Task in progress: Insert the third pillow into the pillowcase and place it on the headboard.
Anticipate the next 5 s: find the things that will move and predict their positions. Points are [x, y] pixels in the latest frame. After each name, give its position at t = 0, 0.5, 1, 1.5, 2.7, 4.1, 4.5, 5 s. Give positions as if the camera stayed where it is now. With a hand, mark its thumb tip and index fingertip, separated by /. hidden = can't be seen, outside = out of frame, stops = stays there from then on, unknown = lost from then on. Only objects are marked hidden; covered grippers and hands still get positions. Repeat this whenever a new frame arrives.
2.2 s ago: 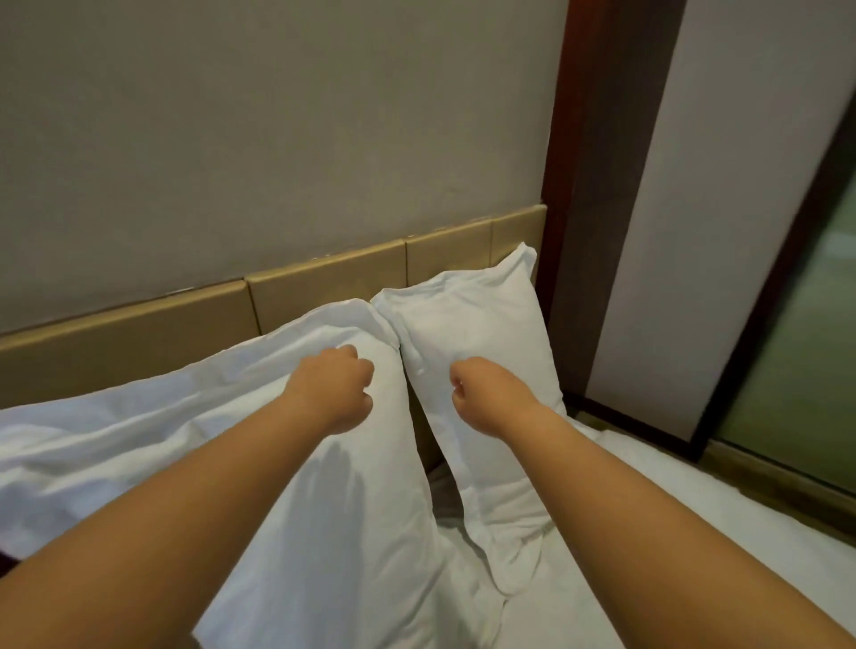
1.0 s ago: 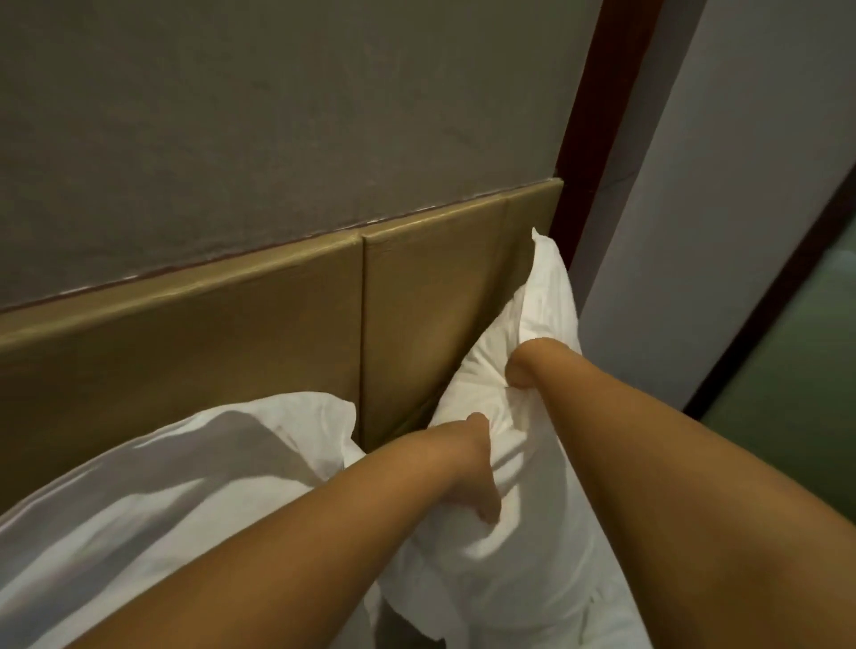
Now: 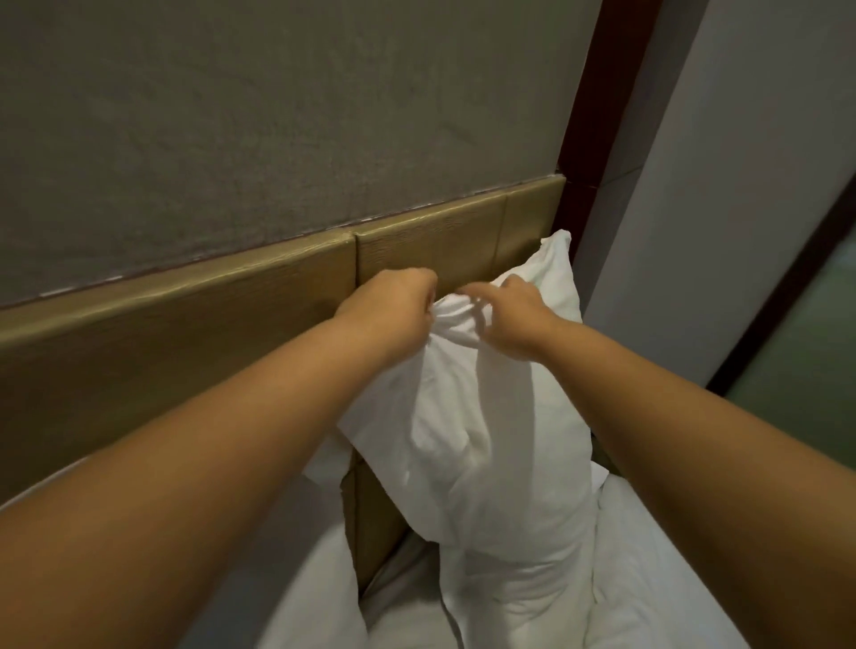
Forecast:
white pillow: [488, 435] [510, 467] stops
white pillow: [274, 575] [274, 575] [274, 575] [274, 575] outside outside outside outside
left hand: [422, 305]/[423, 312] [360, 340]/[378, 331] outside unknown
right hand: [478, 315]/[464, 292] [470, 299]/[464, 282] outside unknown

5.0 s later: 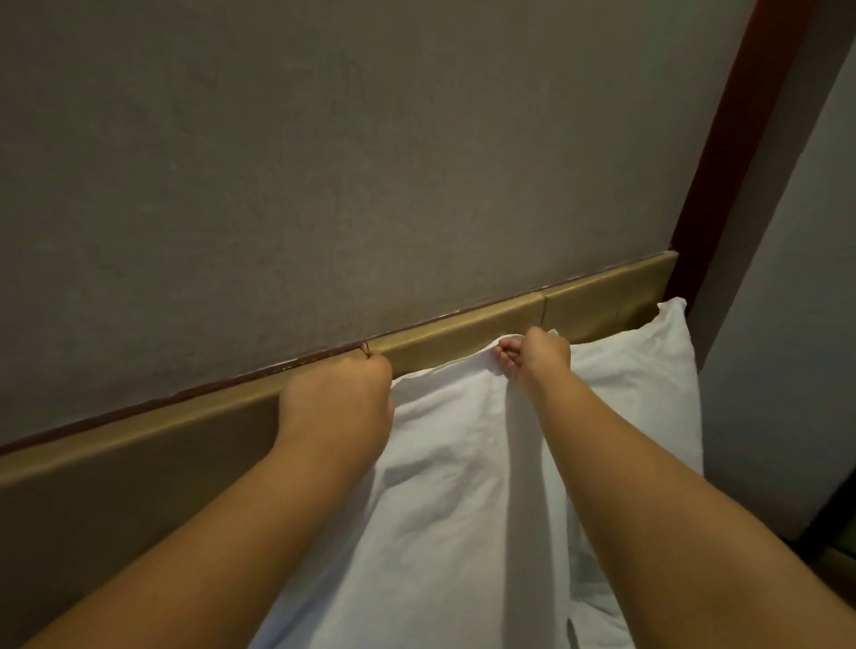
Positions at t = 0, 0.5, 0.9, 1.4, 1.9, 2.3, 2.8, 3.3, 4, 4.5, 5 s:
white pillow: [435, 535] outside outside [420, 637] [433, 600] outside stops
left hand: [384, 368]/[378, 378] [277, 481]/[262, 463] [66, 598]/outside [92, 602]/outside outside outside outside outside outside outside outside
right hand: [527, 348]/[513, 342] [494, 341]/[489, 324] [273, 504]/[281, 461] [232, 520]/[232, 525] [171, 559]/[169, 517] [206, 648]/[223, 536] outside outside outside outside outside

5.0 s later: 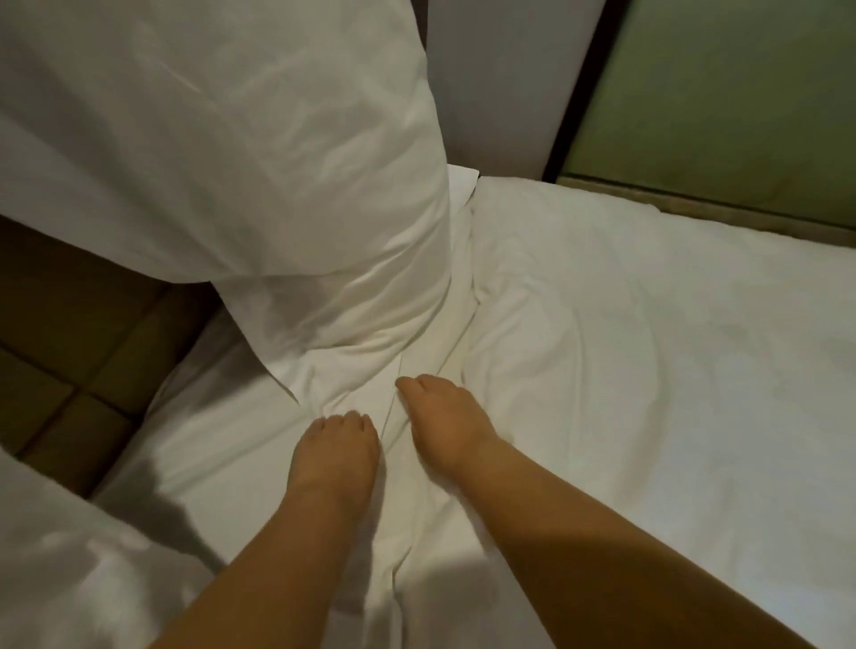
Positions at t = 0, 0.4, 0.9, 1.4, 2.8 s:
white pillow: [267, 134] [277, 166] [289, 160] [268, 198] [179, 96]
left hand: [360, 453]/[361, 426] [361, 406]/[358, 424] [380, 433]/[388, 438] [420, 499]/[417, 481] [324, 452]/[329, 397]
right hand: [421, 412]/[404, 389] [405, 374]/[393, 358] [450, 396]/[441, 387] [447, 400]/[443, 398] [369, 467]/[380, 462]

